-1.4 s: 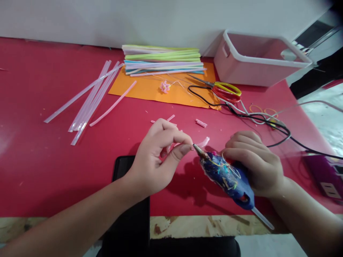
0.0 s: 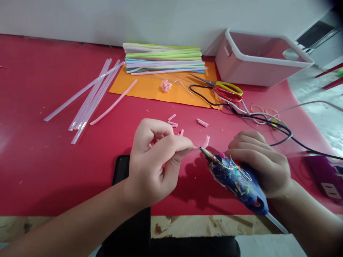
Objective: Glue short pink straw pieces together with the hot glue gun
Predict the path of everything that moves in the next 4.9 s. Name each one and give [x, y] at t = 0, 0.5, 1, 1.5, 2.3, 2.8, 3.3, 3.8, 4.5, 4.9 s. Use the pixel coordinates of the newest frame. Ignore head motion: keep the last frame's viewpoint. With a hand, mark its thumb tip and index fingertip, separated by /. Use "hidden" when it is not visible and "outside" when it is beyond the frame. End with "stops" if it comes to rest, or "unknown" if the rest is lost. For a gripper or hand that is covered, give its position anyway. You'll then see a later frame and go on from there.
blue hot glue gun: [240, 181] [242, 180] [241, 174] [220, 155] stops
short pink straw piece: [204, 145] [203, 148] [203, 150] [210, 156] [217, 182] [218, 188] [211, 159] [208, 163] [210, 176] [208, 178]
left hand: [183, 145]/[193, 149] [181, 146]/[193, 151] [183, 144]/[193, 151] [186, 148]/[198, 155] [199, 166]/[210, 178] [198, 170]/[211, 187] [202, 157]/[198, 169] [202, 160]/[197, 170] [204, 173]/[197, 182] [205, 175]/[198, 184]
right hand: [227, 170]/[223, 162] [229, 167]/[225, 161] [228, 165]/[228, 158] [235, 153]/[217, 144] [217, 188]/[221, 188] [227, 192]/[223, 194] [220, 164]/[226, 153] [212, 170]/[213, 167] [208, 192]/[206, 177] [207, 191]/[206, 179]

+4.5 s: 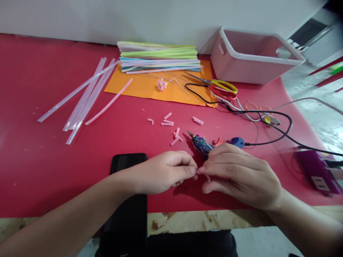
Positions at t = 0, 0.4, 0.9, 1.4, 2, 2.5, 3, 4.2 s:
blue hot glue gun: [208, 150] [208, 150] [208, 150] [208, 150] [208, 150] [208, 150] [208, 150] [215, 155]
short pink straw piece: [204, 173] [202, 174] [198, 162] [149, 124] [144, 125] stops
short pink straw piece: [168, 116] [168, 116] [168, 116] [168, 116] [168, 116] [166, 108] [173, 138] [174, 121]
left hand: [198, 170]/[192, 179] [200, 172]/[193, 180] [194, 155]/[188, 165] [146, 121]/[146, 126] [126, 119]/[139, 111] [142, 115]/[144, 113] [170, 141]/[171, 144] [172, 129]/[171, 133]
right hand: [202, 188]/[200, 174] [202, 188]/[200, 176] [216, 199]/[209, 154] [226, 144]/[217, 138] [180, 114]/[177, 116] [168, 108]/[167, 113] [177, 133]/[177, 139] [235, 148]/[217, 142]

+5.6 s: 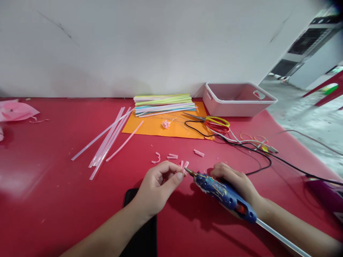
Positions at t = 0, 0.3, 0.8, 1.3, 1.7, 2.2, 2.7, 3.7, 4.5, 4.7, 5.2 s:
blue hot glue gun: [225, 196] [225, 196] [225, 196] [226, 196] [227, 195] [228, 195] [229, 194] [233, 198] [230, 194] [233, 193] [228, 197]

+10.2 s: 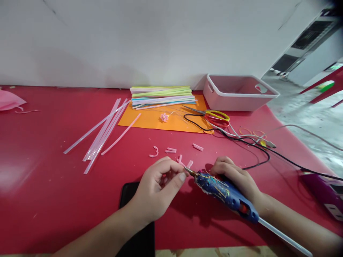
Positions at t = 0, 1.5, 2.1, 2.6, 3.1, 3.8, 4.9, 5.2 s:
blue hot glue gun: [227, 194] [210, 179] [203, 174] stops
short pink straw piece: [189, 166] [190, 167] [205, 189] [204, 191] [203, 186] [204, 189] [207, 197] [206, 192]
left hand: [185, 173]/[184, 181] [184, 174]/[185, 182] [195, 193]/[198, 198] [196, 195]/[199, 200] [194, 191]/[197, 197] [194, 191]/[196, 199] [204, 200]/[202, 202] [198, 193]/[199, 195]
right hand: [216, 195]/[213, 182] [225, 175]/[212, 168] [206, 191]/[206, 185] [210, 188]/[208, 189] [224, 174]/[222, 184] [213, 185]/[210, 187] [216, 194]/[215, 197] [219, 187]/[212, 184]

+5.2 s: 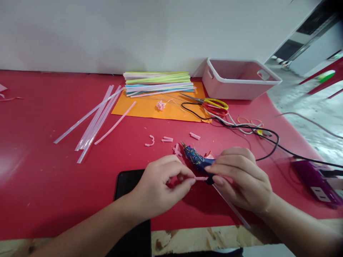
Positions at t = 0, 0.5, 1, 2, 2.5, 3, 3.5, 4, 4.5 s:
blue hot glue gun: [203, 163] [204, 164] [229, 175] [215, 181] [217, 181] [219, 179] [222, 181] [217, 182] [218, 180]
short pink straw piece: [201, 178] [195, 168] [180, 148] [186, 152] stops
left hand: [192, 180]/[193, 181] [186, 168]/[187, 169] [175, 153]/[175, 155] [178, 156]/[179, 159] stops
right hand: [213, 173]/[207, 170] [224, 168]/[203, 157] [218, 173]/[217, 162] [207, 177]/[206, 169] [208, 175]/[207, 168] [211, 173]/[210, 167] [212, 174]/[212, 170] [210, 174]/[209, 168] [211, 173]/[209, 167]

